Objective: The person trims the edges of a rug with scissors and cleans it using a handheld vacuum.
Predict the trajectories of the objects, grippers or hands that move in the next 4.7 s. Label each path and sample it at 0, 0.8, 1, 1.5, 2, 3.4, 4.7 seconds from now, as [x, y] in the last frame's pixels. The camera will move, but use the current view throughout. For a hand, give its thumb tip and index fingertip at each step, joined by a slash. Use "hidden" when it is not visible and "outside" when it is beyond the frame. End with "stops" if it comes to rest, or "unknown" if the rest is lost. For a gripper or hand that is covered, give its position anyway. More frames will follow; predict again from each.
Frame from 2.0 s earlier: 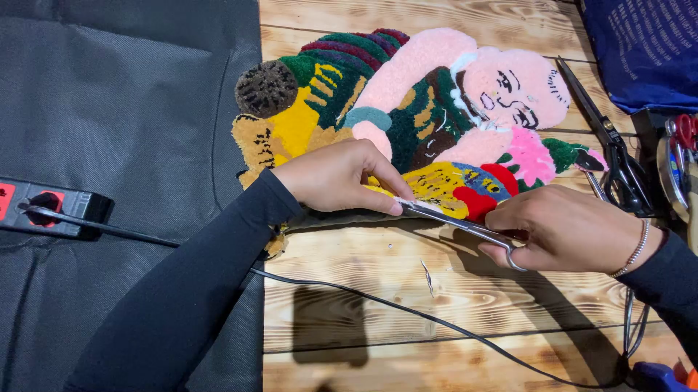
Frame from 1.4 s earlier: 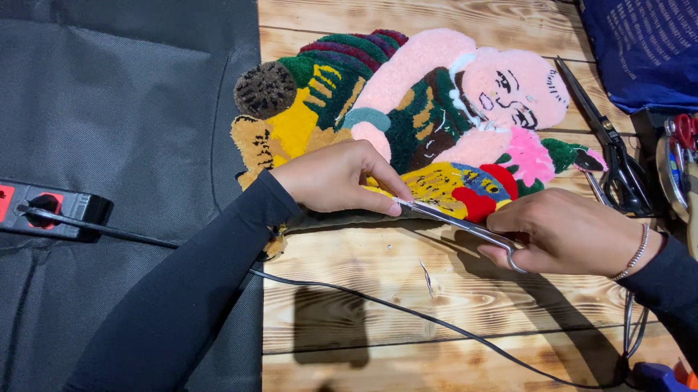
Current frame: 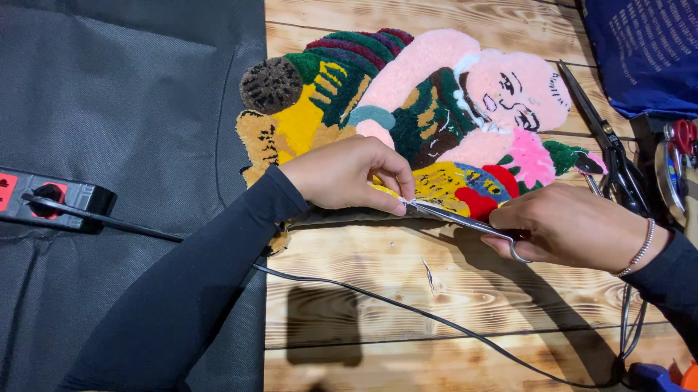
right hand: [504, 253]/[501, 240] [496, 252]/[504, 236] [506, 247]/[501, 234] [520, 256]/[505, 236] [530, 255]/[516, 237] [529, 256]/[516, 240] [535, 249]/[527, 240]

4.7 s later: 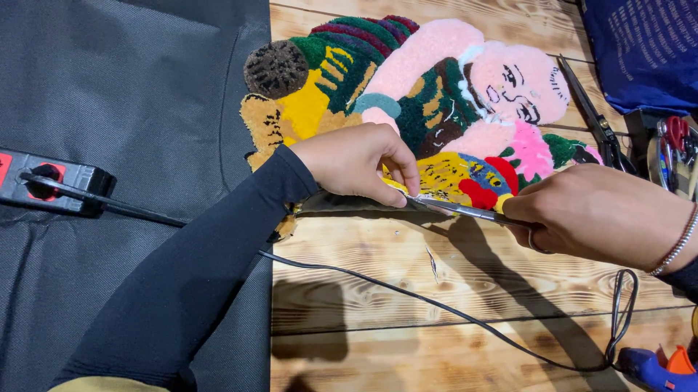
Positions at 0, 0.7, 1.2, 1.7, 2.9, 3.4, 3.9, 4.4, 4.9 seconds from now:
small silver scissors: [480, 213] [481, 217] [481, 217] [480, 211] [479, 216] [479, 218] [478, 216] [479, 213] [506, 212]
right hand: [530, 236]/[522, 228] [529, 242]/[520, 230] [530, 246]/[520, 231] [531, 230]/[526, 222] [530, 244]/[518, 229] [529, 247]/[525, 232] [527, 234]/[531, 233] [529, 233]/[535, 229] [539, 258]/[581, 239]

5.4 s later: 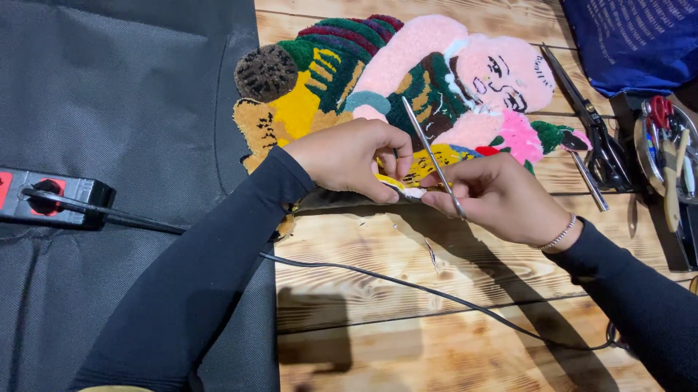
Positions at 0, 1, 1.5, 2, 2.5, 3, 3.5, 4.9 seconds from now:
small silver scissors: [434, 162] [415, 153] [440, 133] [473, 197] [443, 267] [419, 274] [421, 270] [451, 259]
colorful tufted rug of a child with a rooster: [390, 121] [392, 120] [396, 124] [400, 122] [405, 119] [408, 121] stops
left hand: [391, 201]/[395, 178] [394, 195]/[395, 176] [403, 195]/[407, 178] [397, 197]/[403, 193] [399, 199]/[398, 178] [409, 203]/[405, 190] stops
right hand: [431, 204]/[426, 193] [414, 190]/[423, 197] [425, 165]/[427, 174] [457, 238]/[474, 249] [430, 304]/[433, 309] [409, 304]/[414, 331] [410, 288]/[412, 322] [423, 278]/[418, 274]

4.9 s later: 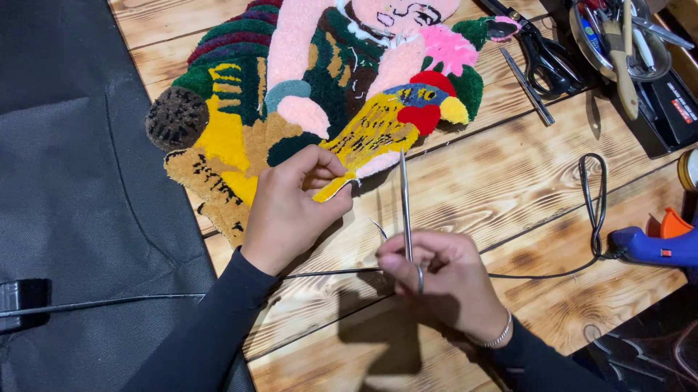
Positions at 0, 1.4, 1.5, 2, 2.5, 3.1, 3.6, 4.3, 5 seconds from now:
small silver scissors: [408, 231] [399, 153] [403, 179] [446, 149] [433, 195] [406, 218] [390, 223] [391, 222] [400, 211]
left hand: [349, 189]/[337, 175] [344, 183]/[351, 169] [345, 184]/[350, 171] stops
right hand: [385, 261]/[381, 258] [408, 200]/[438, 180] [412, 228]/[443, 205] [445, 196]/[431, 189] [443, 244]/[448, 229] [414, 262]/[437, 248] [388, 260]/[415, 259] [384, 259]/[419, 260] [401, 244]/[430, 242]

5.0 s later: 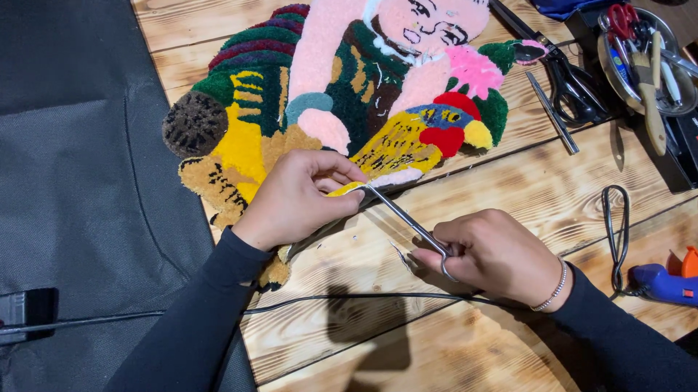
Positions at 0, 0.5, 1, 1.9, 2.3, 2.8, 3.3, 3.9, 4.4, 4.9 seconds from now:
small silver scissors: [417, 226] [417, 224] [418, 215] [419, 216] [430, 212] [425, 243] [422, 259] [413, 263] stops
left hand: [359, 200]/[363, 185] [359, 202]/[364, 188] [359, 201]/[362, 192] [359, 202]/[363, 191] [361, 203]/[361, 191] [363, 205]/[369, 191] [363, 210]/[368, 194] [365, 211]/[373, 187] [366, 213]/[369, 196] [369, 215]/[370, 199]
right hand: [417, 261]/[446, 259] [416, 260]/[446, 250] [432, 242]/[448, 232] [429, 241]/[443, 233] [430, 252]/[485, 238] [432, 297]/[465, 288] [429, 304]/[448, 312] [415, 305]/[454, 317] [409, 303]/[431, 298] [422, 299]/[442, 298]

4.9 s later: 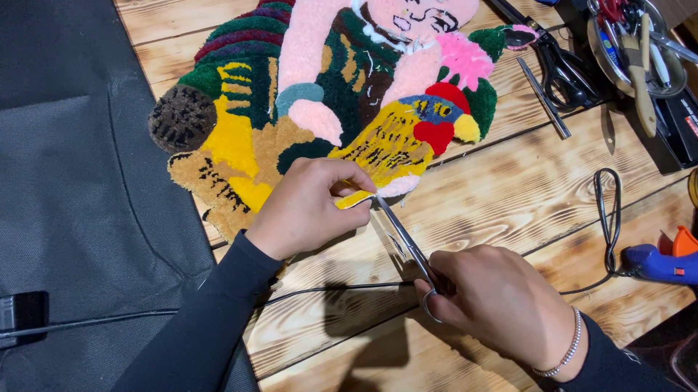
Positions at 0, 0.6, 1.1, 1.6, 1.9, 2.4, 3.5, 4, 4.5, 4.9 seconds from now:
small silver scissors: [412, 249] [416, 250] [422, 246] [451, 221] [394, 185] [398, 164] [379, 178] [416, 172] [432, 252] [434, 247]
left hand: [365, 207]/[366, 190] [367, 209]/[365, 191] [370, 212]/[364, 193] [379, 234]/[371, 213] [382, 231]/[363, 196] [376, 224]/[369, 196] [372, 223]/[366, 193] [367, 218]/[377, 200] [361, 210]/[368, 189] [361, 212]/[367, 191]
right hand: [420, 290]/[440, 288] [424, 291]/[443, 291] [418, 283]/[441, 281] [459, 265]/[476, 246] [398, 220]/[402, 218] [404, 204]/[399, 193] [392, 220]/[392, 213] [412, 218]/[429, 217] [444, 290]/[457, 299] [441, 280]/[460, 287]

